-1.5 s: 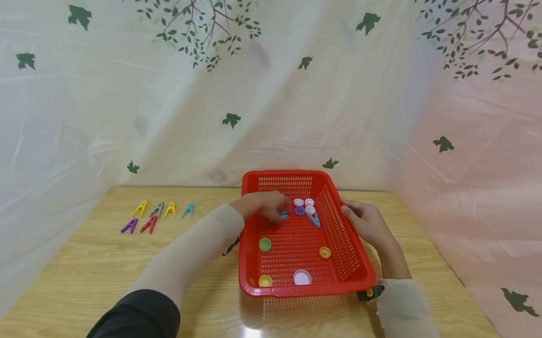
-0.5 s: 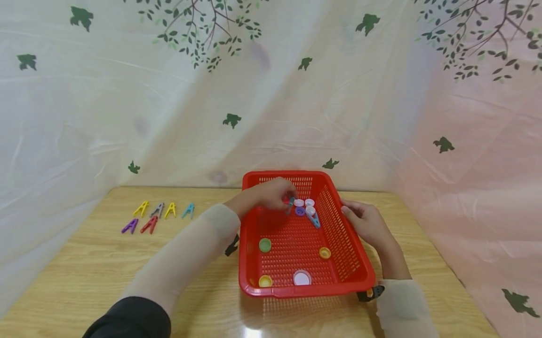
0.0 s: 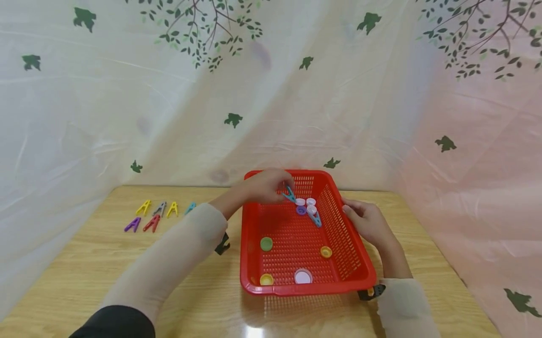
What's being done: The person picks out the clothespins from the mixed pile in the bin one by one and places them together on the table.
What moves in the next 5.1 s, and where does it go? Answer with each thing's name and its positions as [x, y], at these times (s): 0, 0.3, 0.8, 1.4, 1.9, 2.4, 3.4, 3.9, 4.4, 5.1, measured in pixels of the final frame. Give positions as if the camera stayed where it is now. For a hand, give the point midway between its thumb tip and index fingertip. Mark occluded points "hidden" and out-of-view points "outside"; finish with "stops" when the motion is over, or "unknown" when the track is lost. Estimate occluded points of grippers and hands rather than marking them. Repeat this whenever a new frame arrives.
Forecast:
turquoise plastic clothespin: [290, 196] [279, 189] [246, 185] [209, 198] [176, 214] [165, 227] stops
left hand: [290, 195] [277, 188] [244, 186] [206, 200] [175, 215] [165, 231] [166, 235] [166, 235] [166, 223] [235, 171]

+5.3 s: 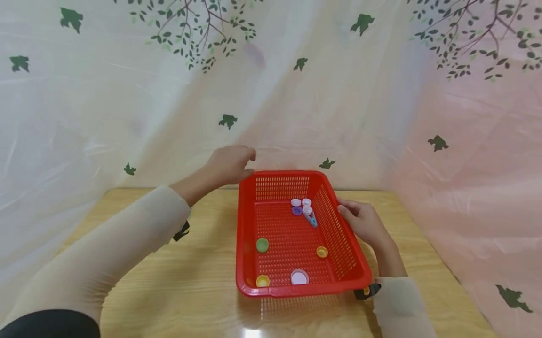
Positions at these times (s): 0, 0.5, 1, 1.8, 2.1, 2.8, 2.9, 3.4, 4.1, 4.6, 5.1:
light blue plastic clothespin: [312, 220] [312, 220] [312, 220] [312, 220] [312, 219] [308, 221] [309, 221] [311, 218] [310, 194] [292, 172] [245, 174]
left hand: [254, 167] [299, 172] [318, 186] [313, 215] [311, 218] [305, 219] [304, 220] [306, 217] [305, 194] [287, 175] [240, 177]

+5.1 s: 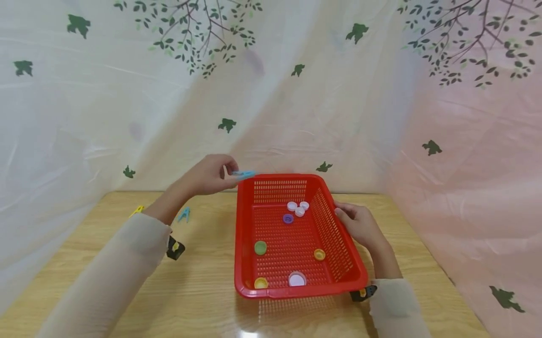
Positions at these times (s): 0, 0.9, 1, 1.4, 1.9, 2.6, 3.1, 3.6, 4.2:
light blue plastic clothespin: [243, 176] [181, 203] [179, 207] [172, 221] [175, 226] [178, 227] stops
left hand: [238, 179] [177, 210] [175, 213] [173, 226] [175, 235] [179, 236] [177, 225] [183, 219] [188, 208]

